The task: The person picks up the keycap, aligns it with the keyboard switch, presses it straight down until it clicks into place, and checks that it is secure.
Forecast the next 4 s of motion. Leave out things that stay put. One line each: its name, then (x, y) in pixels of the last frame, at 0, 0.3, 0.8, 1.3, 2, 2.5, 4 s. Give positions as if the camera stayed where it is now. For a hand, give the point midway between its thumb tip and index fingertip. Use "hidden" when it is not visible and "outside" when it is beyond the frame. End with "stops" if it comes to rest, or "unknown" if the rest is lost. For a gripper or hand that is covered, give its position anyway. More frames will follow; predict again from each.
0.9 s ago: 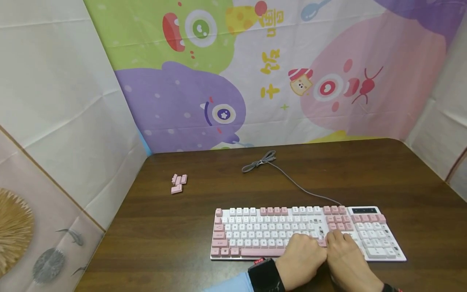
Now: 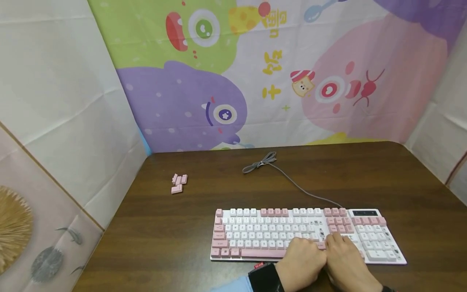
left hand: (309, 257) (310, 257) (309, 256) (308, 254) (296, 240) (250, 211) (176, 190)
right hand: (321, 251) (321, 251) (321, 247) (372, 242) stops

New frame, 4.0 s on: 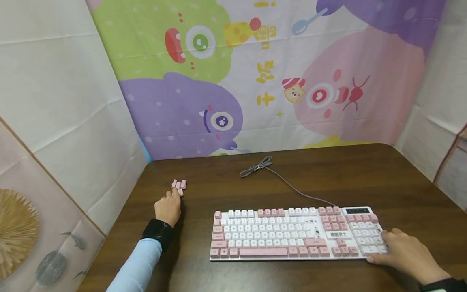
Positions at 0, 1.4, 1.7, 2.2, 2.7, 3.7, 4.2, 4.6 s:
large pink Enter keycap: (180, 192) (186, 197) (186, 198) (190, 199) (197, 198) (245, 205) (295, 218) (315, 227)
left hand: (176, 195) (183, 199) (186, 197) (187, 196) (190, 200) (236, 202) (282, 210) (301, 216)
right hand: (366, 242) (365, 243) (366, 242) (366, 241) (366, 240) (362, 240) (315, 225) (312, 225)

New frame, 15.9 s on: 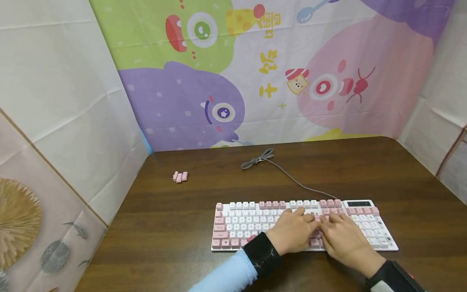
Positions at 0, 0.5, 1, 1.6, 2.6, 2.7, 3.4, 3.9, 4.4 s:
left hand: (306, 227) (306, 230) (305, 230) (305, 230) (305, 231) (305, 231) (275, 216) (226, 199) (191, 182)
right hand: (313, 224) (314, 227) (313, 228) (312, 228) (363, 231) (366, 235) (368, 238) stops

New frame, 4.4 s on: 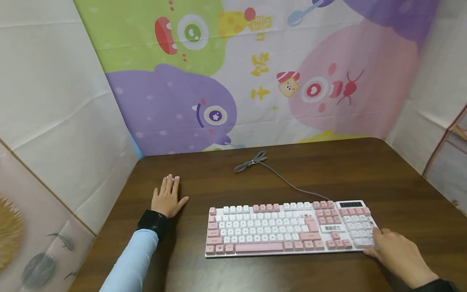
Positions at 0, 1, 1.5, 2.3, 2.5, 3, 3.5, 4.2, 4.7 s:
oblong pink keycap: hidden hidden hidden (209, 200) (211, 199) (222, 201) (252, 212) (297, 211) (309, 212)
left hand: (183, 186) (176, 191) (185, 195) (209, 196) (210, 195) (222, 197) (248, 209) (287, 207) (296, 208)
right hand: (361, 239) (361, 239) (360, 238) (362, 239) (361, 239) (362, 241) (301, 212) (294, 207) (306, 206)

